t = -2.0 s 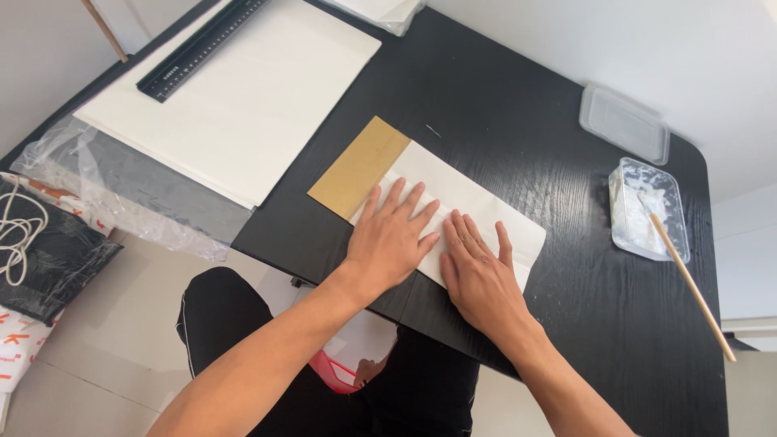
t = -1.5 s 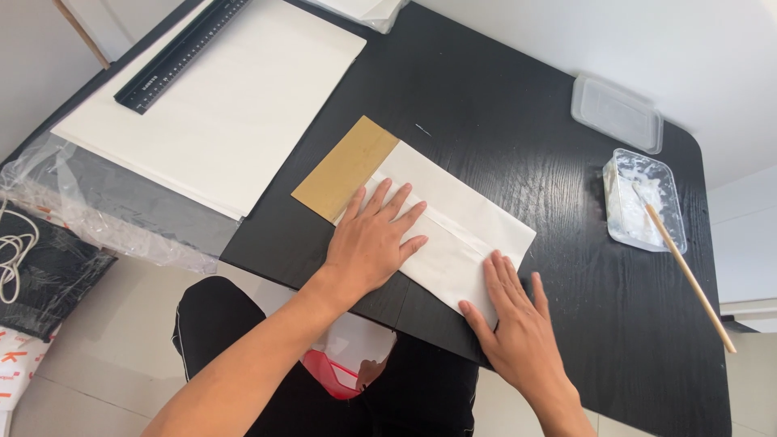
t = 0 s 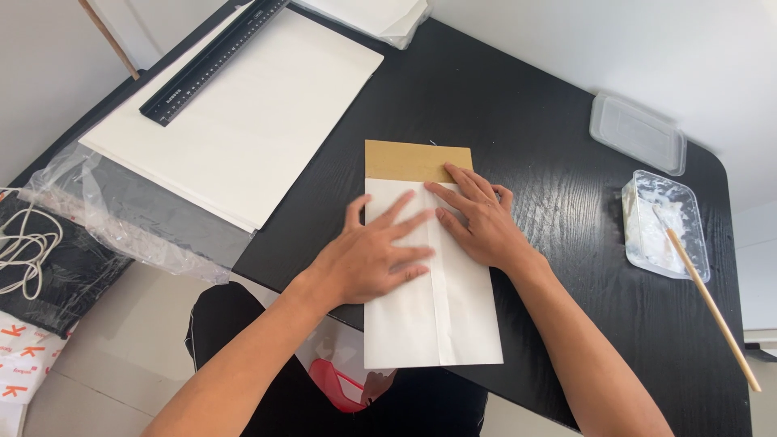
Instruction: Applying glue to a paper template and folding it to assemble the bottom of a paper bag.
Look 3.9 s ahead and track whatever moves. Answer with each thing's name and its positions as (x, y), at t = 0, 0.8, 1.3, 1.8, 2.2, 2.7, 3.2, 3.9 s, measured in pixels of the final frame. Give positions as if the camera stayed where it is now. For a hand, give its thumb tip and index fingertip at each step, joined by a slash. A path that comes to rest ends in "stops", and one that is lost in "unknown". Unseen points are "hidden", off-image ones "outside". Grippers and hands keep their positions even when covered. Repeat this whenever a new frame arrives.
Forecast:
white paper bag sleeve with brown cardboard template: (429, 244) (434, 226) (438, 210) (439, 203) (438, 211) (443, 215) stops
left hand: (430, 273)/(435, 255) (431, 309)/(424, 299) (422, 325)/(428, 312) (410, 248)/(422, 240) (403, 240)/(412, 234) (396, 227)/(405, 227) (403, 228)/(407, 228) (402, 229)/(407, 232)
right hand: (437, 211)/(426, 188) (450, 196)/(442, 176) (458, 184)/(451, 163) (459, 180)/(458, 152) (467, 176)/(463, 161) (471, 185)/(463, 173) stops

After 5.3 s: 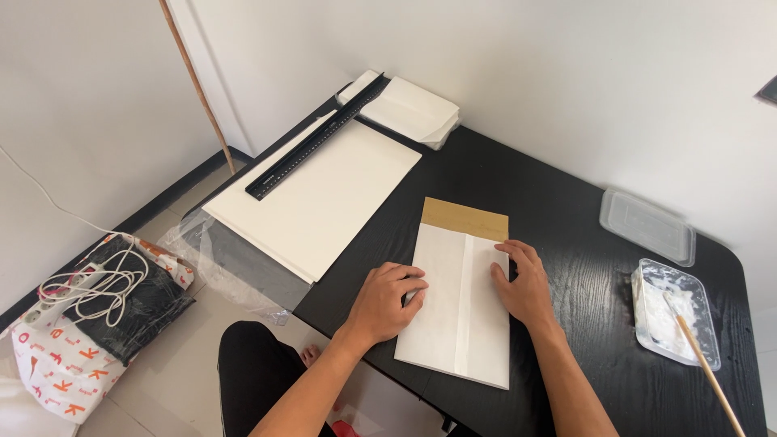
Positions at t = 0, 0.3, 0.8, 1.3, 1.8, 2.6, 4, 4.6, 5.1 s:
white paper bag sleeve with brown cardboard template: (459, 284) (457, 280) (451, 278) (449, 269) stops
left hand: (425, 291)/(427, 289) (423, 291)/(426, 286) (411, 282)/(416, 279) (425, 293)/(428, 284) (434, 302)/(450, 298) (420, 345)/(450, 353) (445, 385)/(460, 327) (448, 386)/(462, 333) (444, 402)/(451, 363)
right hand: (494, 267)/(496, 248) (493, 265)/(494, 245) (470, 266)/(472, 248) (455, 252)/(452, 231) stops

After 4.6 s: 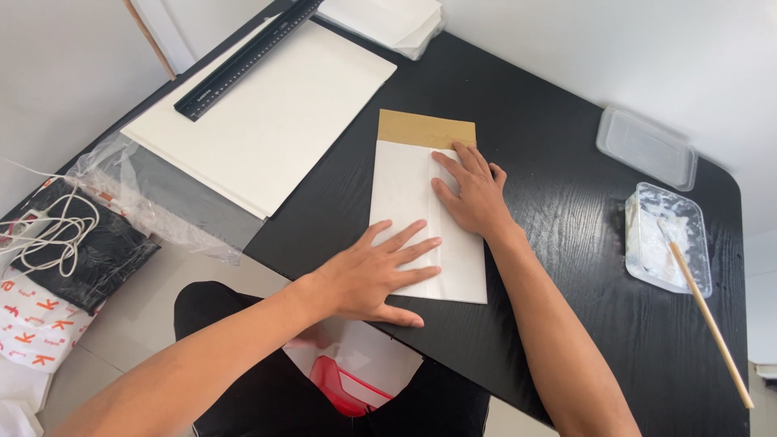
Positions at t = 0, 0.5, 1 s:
left hand: (423, 329)/(440, 272) (417, 347)/(427, 304) (419, 334)/(432, 294)

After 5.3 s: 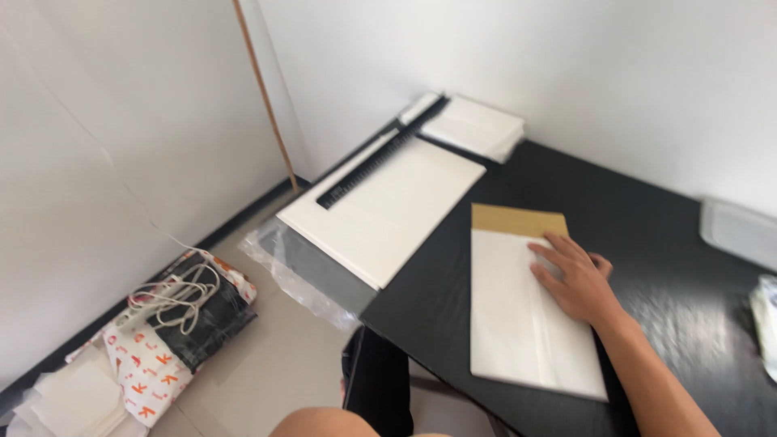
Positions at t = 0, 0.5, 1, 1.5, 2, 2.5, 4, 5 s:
white paper bag sleeve with brown cardboard template: (528, 291) (525, 294) (526, 291) (528, 287) (522, 276) (521, 271) (517, 273) (516, 274)
right hand: (532, 265)/(529, 248) (532, 265)/(527, 247) (535, 267)/(527, 250) (535, 266)/(528, 247) (530, 255)/(520, 237) (568, 233)/(551, 213) (551, 402)/(546, 371) (551, 400)/(548, 397)

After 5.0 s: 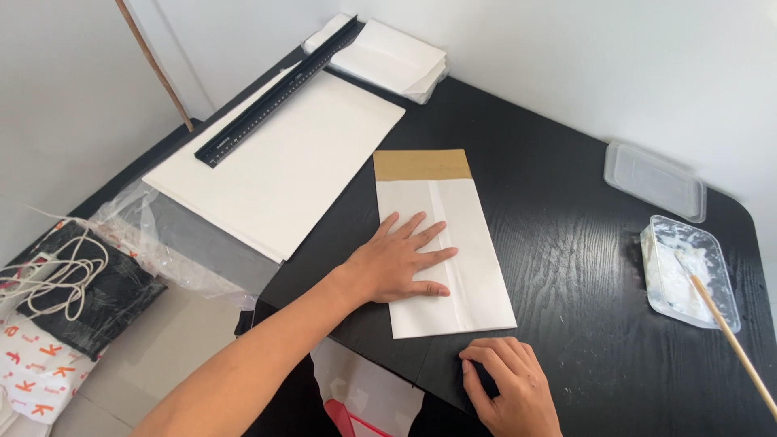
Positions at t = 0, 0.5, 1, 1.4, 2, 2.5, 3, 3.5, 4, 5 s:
left hand: (447, 291)/(455, 250) (449, 330)/(463, 286) (455, 342)/(468, 318) (452, 350)/(472, 332) (410, 275)/(417, 263) (410, 275)/(418, 273) (410, 276)/(415, 275) (409, 275)/(416, 272) (410, 281)/(409, 283) (405, 276)/(401, 284)
right hand: (466, 364)/(463, 360) (467, 364)/(465, 360) (466, 381)/(460, 366) (467, 379)/(459, 368) (457, 383)/(451, 363) (440, 394)/(443, 350) (408, 393)/(427, 333) (398, 388)/(414, 331) (399, 388)/(412, 338) (404, 386)/(413, 340)

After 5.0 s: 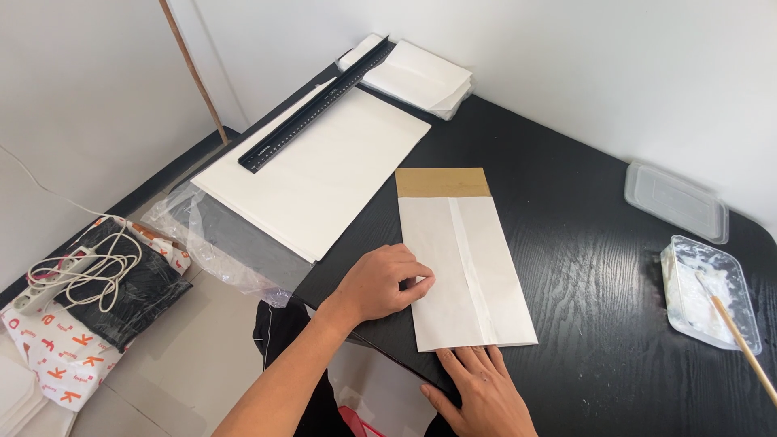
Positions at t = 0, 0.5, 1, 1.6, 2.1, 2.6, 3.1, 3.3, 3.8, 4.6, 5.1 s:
left hand: (429, 280)/(425, 287) (429, 279)/(424, 288) (429, 280)/(425, 287) (426, 282)/(425, 289) (429, 283)/(427, 286) (433, 294)/(429, 294) (435, 301)/(431, 298) (435, 302)/(432, 299) (433, 294)/(432, 294) stops

